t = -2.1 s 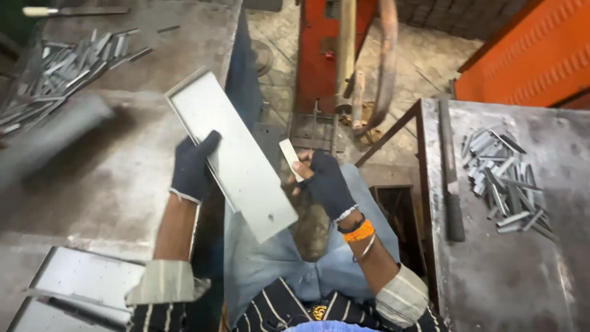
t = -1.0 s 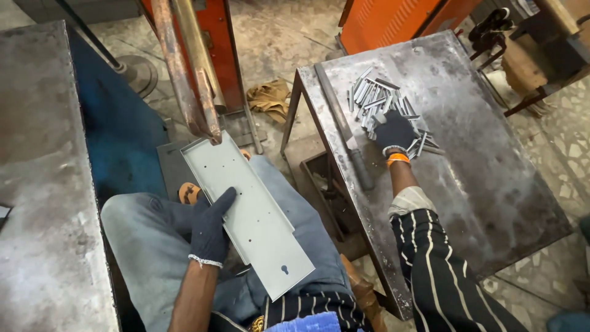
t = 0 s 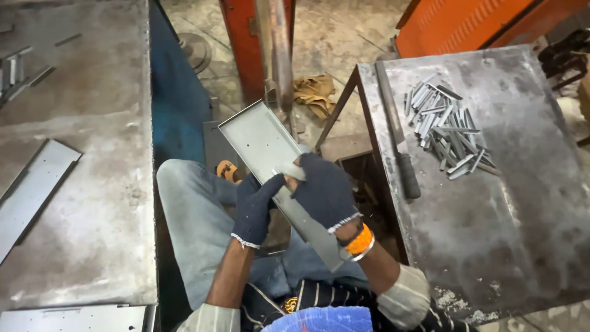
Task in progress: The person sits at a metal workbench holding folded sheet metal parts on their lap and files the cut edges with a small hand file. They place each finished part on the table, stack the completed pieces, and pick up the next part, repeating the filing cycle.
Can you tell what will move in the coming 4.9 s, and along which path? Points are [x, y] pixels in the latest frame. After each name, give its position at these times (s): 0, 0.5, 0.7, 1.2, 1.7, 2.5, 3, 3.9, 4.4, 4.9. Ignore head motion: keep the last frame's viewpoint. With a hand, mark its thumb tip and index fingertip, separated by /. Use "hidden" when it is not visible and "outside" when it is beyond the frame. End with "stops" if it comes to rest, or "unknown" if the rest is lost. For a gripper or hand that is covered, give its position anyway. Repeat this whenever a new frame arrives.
folded grey sheet metal plate: [279, 180] [266, 176] [267, 179] [268, 173] [276, 175] [267, 150] [262, 138] [189, 205] outside outside
folded grey sheet metal plate: [76, 321] [76, 321] [76, 321] [76, 321] [76, 321] [76, 321] [76, 321] [76, 321] [76, 321] outside
small flat metal file strip: [291, 172] [296, 166] [298, 164] hidden hidden hidden hidden hidden [118, 318] hidden
small narrow metal channel: hidden [272, 175] [246, 172] [238, 167] [239, 160] hidden hidden hidden hidden hidden
left hand: [278, 179]/[283, 173] [266, 176]/[268, 170] [261, 176]/[259, 167] [269, 175]/[261, 160] [271, 162]/[264, 143] [260, 132]/[254, 114] [256, 119]/[255, 103] [175, 196]/[165, 181] outside outside
right hand: [286, 180]/[294, 168] [278, 188]/[276, 175] [294, 169]/[304, 153] [297, 168]/[305, 168] [299, 159]/[305, 138] [301, 155]/[310, 149] [301, 159]/[309, 154] [215, 197]/[227, 197] [135, 318]/[142, 306] [124, 323]/[123, 310]

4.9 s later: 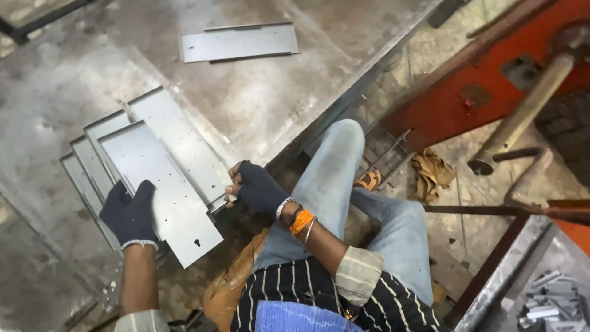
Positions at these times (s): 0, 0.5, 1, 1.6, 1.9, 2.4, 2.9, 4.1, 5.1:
folded grey sheet metal plate: [161, 192] [137, 200] [133, 206] [104, 220] [112, 224] [121, 215] [122, 212] [131, 207] [128, 212]
folded grey sheet metal plate: [181, 145] [180, 146] [187, 148] [187, 148] [187, 152] [255, 57] stops
folded grey sheet metal plate: [111, 131] [111, 131] [124, 170] [96, 183] [105, 180] [105, 180] [105, 180] [116, 173] [131, 190]
folded grey sheet metal plate: hidden hidden [90, 172] [90, 172] [90, 172] [123, 176] [136, 175] [153, 173] [165, 176]
left hand: [148, 185]/[131, 179] [126, 197]/[104, 193] [111, 207]/[91, 206] [100, 217]/[82, 212] [108, 219]/[101, 216] [110, 217]/[103, 214] [125, 204]/[122, 202] [131, 206]/[114, 203] [112, 211]/[89, 217]
right hand: [226, 188]/[232, 179] [191, 178]/[210, 186] [161, 194]/[165, 181] [149, 220]/[133, 202] [199, 162]/[204, 148] [207, 185]/[203, 170] [186, 185]/[191, 178] [190, 187]/[194, 162] [189, 181]/[192, 152]

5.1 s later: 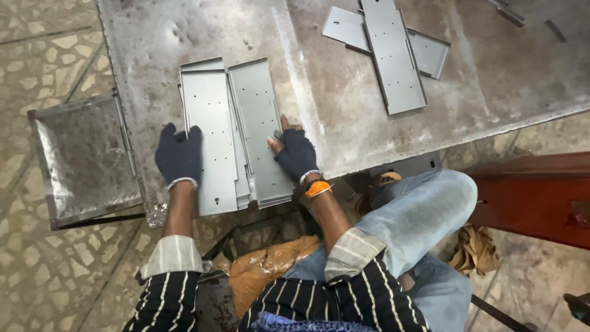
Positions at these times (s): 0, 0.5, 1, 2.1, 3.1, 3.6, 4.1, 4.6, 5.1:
folded grey sheet metal plate: [209, 142] [181, 137] [172, 133] [185, 133] [259, 111] [259, 111] [259, 111] [259, 111] hidden
folded grey sheet metal plate: [394, 53] [394, 53] [394, 53] [394, 53] [394, 53] [365, 99] [341, 99] [412, 170] [414, 276]
folded grey sheet metal plate: [385, 42] [385, 42] [385, 42] [385, 42] [394, 30] [365, 80] [341, 77] stops
folded grey sheet metal plate: [230, 129] [199, 111] [196, 114] hidden hidden hidden hidden hidden hidden
folded grey sheet metal plate: [260, 129] [232, 133] [230, 131] [233, 136] [297, 104] [297, 104] [297, 104] hidden hidden
small flat metal file strip: [277, 136] [270, 135] [263, 133] hidden [400, 132] [411, 141] [462, 245] outside hidden
left hand: [194, 132]/[173, 125] [171, 134]/[154, 120] [160, 129]/[146, 115] [188, 140]/[153, 128] [386, 68]/[391, 27] [367, 130]/[367, 105] [345, 131]/[392, 104] [487, 174]/[484, 163] [477, 299]/[474, 293]
right hand: [270, 140]/[286, 115] [240, 151]/[253, 119] [257, 140]/[260, 125] [248, 147]/[255, 134] [393, 134]/[399, 129] [401, 143]/[410, 138] [450, 237]/[455, 222] outside outside

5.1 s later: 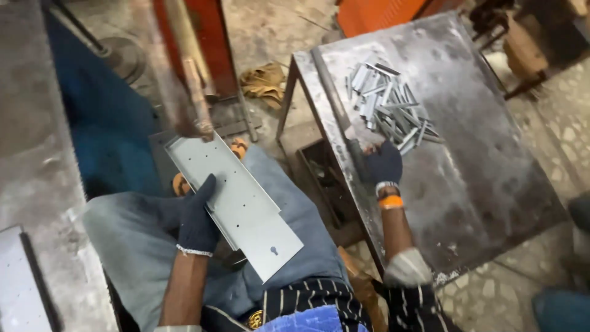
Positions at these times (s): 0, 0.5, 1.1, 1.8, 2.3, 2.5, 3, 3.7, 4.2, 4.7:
folded grey sheet metal plate: [234, 203] [262, 196] [247, 195] [202, 211] [210, 214] [198, 212] [199, 201] [196, 202] [194, 214] [179, 169]
small narrow metal channel: hidden hidden hidden [207, 210] [188, 216] [175, 211] [168, 197] [165, 192] hidden hidden
left hand: [214, 180]/[220, 172] [243, 182]/[248, 175] [232, 189]/[238, 185] [217, 213]/[220, 203] [213, 215]/[216, 204] [215, 222]/[215, 205] [206, 202]/[200, 178] [201, 196]/[197, 174] [196, 201]/[196, 179] [178, 148]/[178, 126]
right hand: [365, 147]/[375, 148] [371, 117]/[384, 115] [277, 190]/[286, 184] [221, 222]/[212, 204] [245, 204]/[258, 199] [240, 200]/[230, 171] [240, 184]/[255, 194] [235, 178]/[245, 177] [230, 179]/[249, 192] [237, 177]/[245, 170]

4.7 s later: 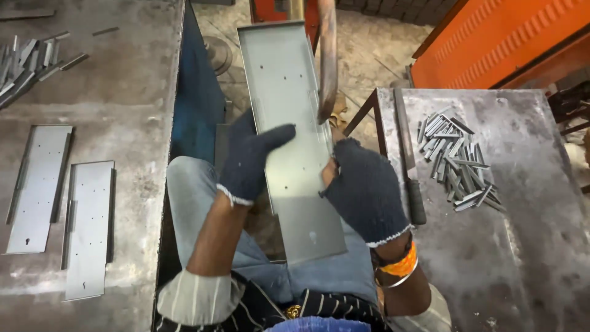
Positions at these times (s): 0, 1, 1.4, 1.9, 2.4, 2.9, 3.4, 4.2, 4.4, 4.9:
folded grey sheet metal plate: [292, 146] [297, 158] [261, 180] [105, 308] outside outside outside hidden hidden hidden
folded grey sheet metal plate: [88, 229] [88, 229] [88, 229] [88, 229] [88, 229] [88, 227] [138, 242] [239, 217] [297, 212] [323, 215]
small flat metal file strip: hidden hidden [305, 190] [186, 260] [178, 266] [141, 259] [160, 235] [286, 191] [360, 184] hidden
left hand: [290, 129]/[291, 113] [290, 149]/[291, 132] [256, 177]/[255, 156] [106, 300]/[98, 297] outside [122, 217]/[53, 217] [168, 233]/[107, 235] [213, 185]/[224, 179] [284, 185]/[289, 178] [314, 192]/[315, 187]
right hand: [329, 166]/[337, 162] [333, 191]/[339, 188] [290, 191]/[307, 195] [198, 267]/[211, 259] [189, 274]/[197, 264] [151, 261]/[158, 258] [171, 239]/[176, 238] [293, 194]/[289, 187] [364, 181]/[371, 178] [432, 169]/[440, 170]

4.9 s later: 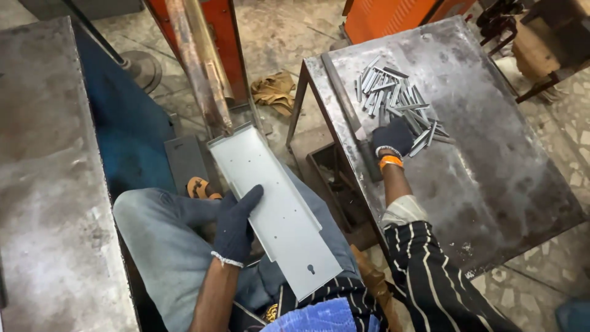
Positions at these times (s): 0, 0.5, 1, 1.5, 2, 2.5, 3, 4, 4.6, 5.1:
folded grey sheet metal plate: [274, 210] [273, 205] [272, 197] [253, 199] [241, 201] [230, 204] [226, 189] [232, 194] [204, 156] [210, 173]
small narrow metal channel: hidden hidden hidden [245, 191] [245, 198] [204, 206] [186, 185] [186, 179] hidden hidden
left hand: [258, 191]/[261, 184] [259, 188]/[260, 179] [260, 187]/[260, 178] [247, 198]/[247, 187] [243, 202]/[245, 195] [232, 206]/[231, 196] [224, 187]/[218, 170] [223, 179]/[221, 161] [194, 139]/[198, 124] [205, 160]/[205, 139]
right hand: [383, 128]/[392, 128] [394, 139]/[405, 148] [381, 136]/[382, 140] [259, 214]/[273, 191] [255, 210]/[247, 192] [255, 191]/[251, 169] [248, 168]/[256, 158] [248, 161]/[268, 170] [247, 168]/[250, 158] [256, 192]/[245, 151]

